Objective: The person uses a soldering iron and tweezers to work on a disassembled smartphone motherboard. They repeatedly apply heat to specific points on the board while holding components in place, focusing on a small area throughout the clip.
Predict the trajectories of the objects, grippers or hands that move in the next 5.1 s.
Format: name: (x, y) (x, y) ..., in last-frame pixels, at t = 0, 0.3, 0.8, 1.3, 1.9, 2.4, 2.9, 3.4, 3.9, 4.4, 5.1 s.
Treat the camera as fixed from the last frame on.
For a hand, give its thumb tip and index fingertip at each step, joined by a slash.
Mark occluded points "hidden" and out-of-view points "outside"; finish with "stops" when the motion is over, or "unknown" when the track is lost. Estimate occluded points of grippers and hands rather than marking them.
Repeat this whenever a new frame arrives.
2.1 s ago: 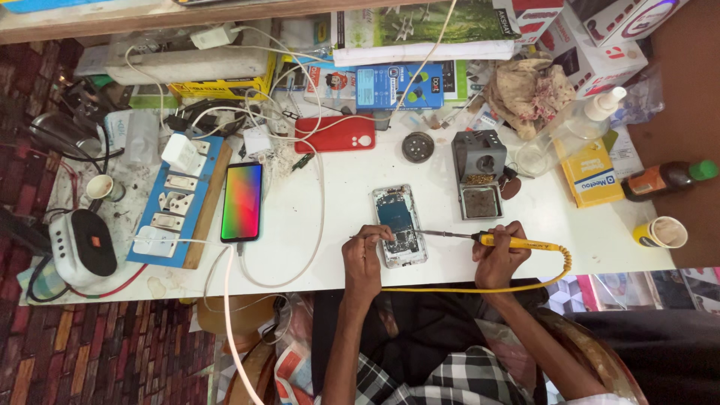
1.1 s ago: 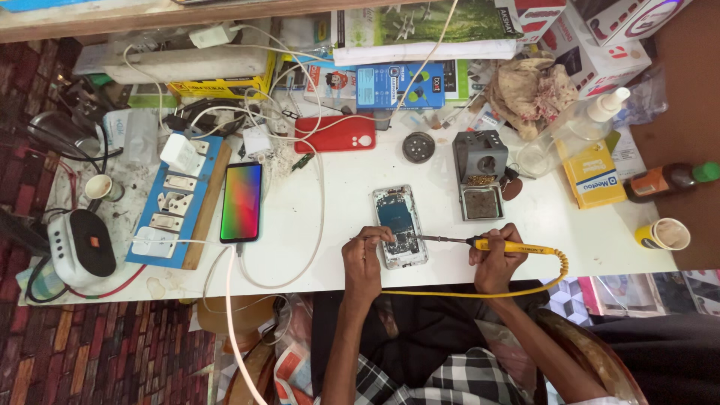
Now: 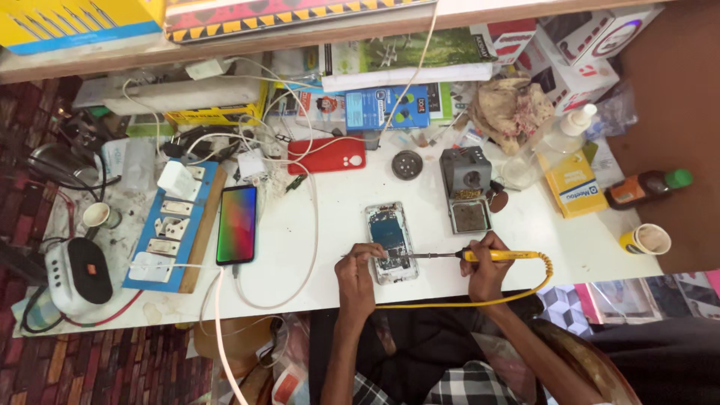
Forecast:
yellow soldering iron: (470, 255) (473, 257) (473, 261) (472, 255) (476, 258) (473, 255) (474, 257) (475, 233) (470, 235) (465, 235) (462, 234)
metal tweezers: (367, 253) (348, 240) (352, 242) (356, 249) (362, 253) (359, 253) (357, 254) (356, 257) (360, 258) (361, 257) (357, 253)
left hand: (364, 249)/(380, 255) (325, 236)/(350, 238) (342, 235)/(357, 234) (352, 244)/(366, 248) (362, 249)/(369, 248) (361, 253)/(368, 252) stops
right hand: (474, 243)/(483, 257) (480, 245)/(482, 261) (477, 247)/(484, 263) (478, 242)/(483, 261) (482, 243)/(487, 258) (481, 240)/(486, 258) (483, 243)/(486, 258) (483, 231)/(477, 231) (483, 214)/(471, 232) (478, 217)/(468, 230) (473, 217)/(464, 232)

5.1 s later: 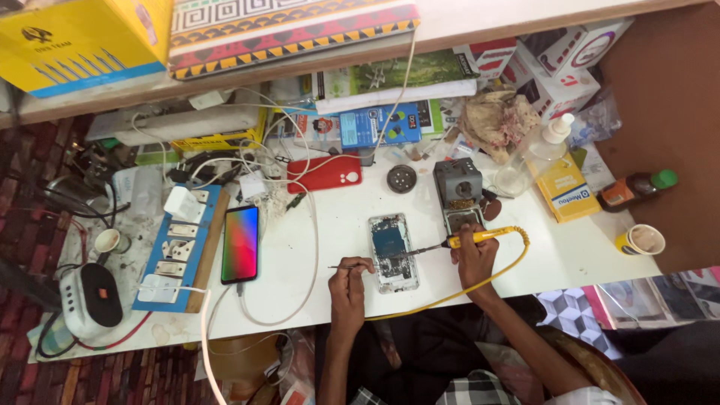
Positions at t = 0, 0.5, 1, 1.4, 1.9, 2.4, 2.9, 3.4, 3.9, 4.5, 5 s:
yellow soldering iron: (456, 242) (462, 242) (458, 243) (465, 245) (468, 252) (471, 257) (471, 258) (461, 270) (460, 271) (467, 273) (474, 267)
right hand: (465, 225)/(457, 240) (472, 226)/(465, 244) (467, 226)/(460, 243) (476, 227)/(469, 244) (480, 236)/(469, 249) (484, 239)/(473, 257) (485, 244)/(476, 257) (472, 258)/(467, 267) (471, 260)/(467, 269) (480, 257)/(475, 271) (488, 249)/(478, 266)

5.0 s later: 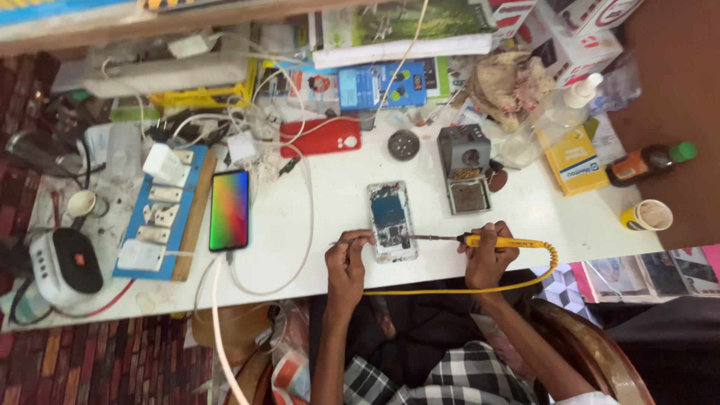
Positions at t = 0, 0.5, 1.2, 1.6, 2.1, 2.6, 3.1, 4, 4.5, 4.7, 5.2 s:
metal tweezers: (352, 241) (347, 244) (347, 240) (348, 242) (343, 239) (343, 238) (344, 239) (343, 242) (344, 193) (366, 195) (369, 204)
left hand: (357, 238)/(369, 235) (355, 239)/(366, 238) (356, 238)/(366, 234) (354, 238)/(365, 234) (350, 237)/(362, 232) (349, 238)/(361, 233) (351, 238)/(362, 234) (351, 239)/(361, 235) (355, 200)/(360, 188) (396, 201)/(370, 169) (369, 221)/(344, 229)
right hand: (489, 223)/(477, 239) (487, 229)/(477, 230) (483, 221)/(481, 240) (477, 223)/(474, 237) (473, 222)/(471, 236) (473, 222)/(466, 234) (472, 222)/(464, 235) (475, 225)/(471, 239) (485, 221)/(475, 231) stops

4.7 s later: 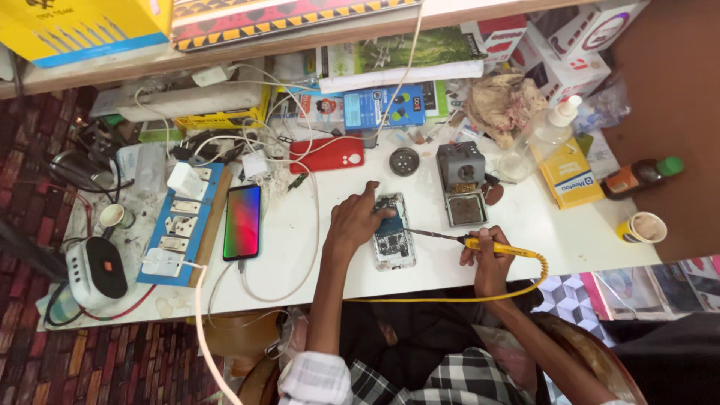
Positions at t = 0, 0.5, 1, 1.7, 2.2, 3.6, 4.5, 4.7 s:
metal tweezers: (369, 205) (370, 212) (370, 221) (366, 216) (373, 226) (372, 229) stops
left hand: (396, 210)/(373, 181) (372, 230)/(349, 237) (366, 215)/(377, 217) (360, 213)/(370, 215) (370, 222)/(378, 225) (371, 227)/(387, 232) (377, 230)/(384, 251) (374, 230)/(385, 232)

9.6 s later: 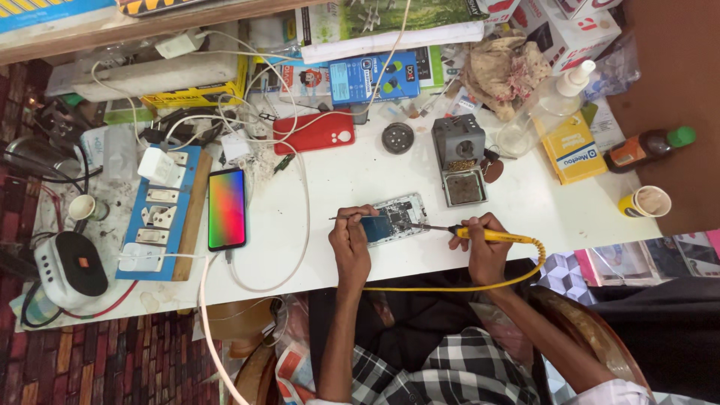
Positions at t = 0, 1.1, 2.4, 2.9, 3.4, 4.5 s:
left hand: (356, 214)/(368, 215) (353, 213)/(365, 216) (357, 215)/(373, 216) (355, 213)/(370, 211) (362, 214)/(375, 213) (368, 212)/(383, 217)
right hand: (473, 219)/(468, 230) (488, 216)/(481, 229) stops

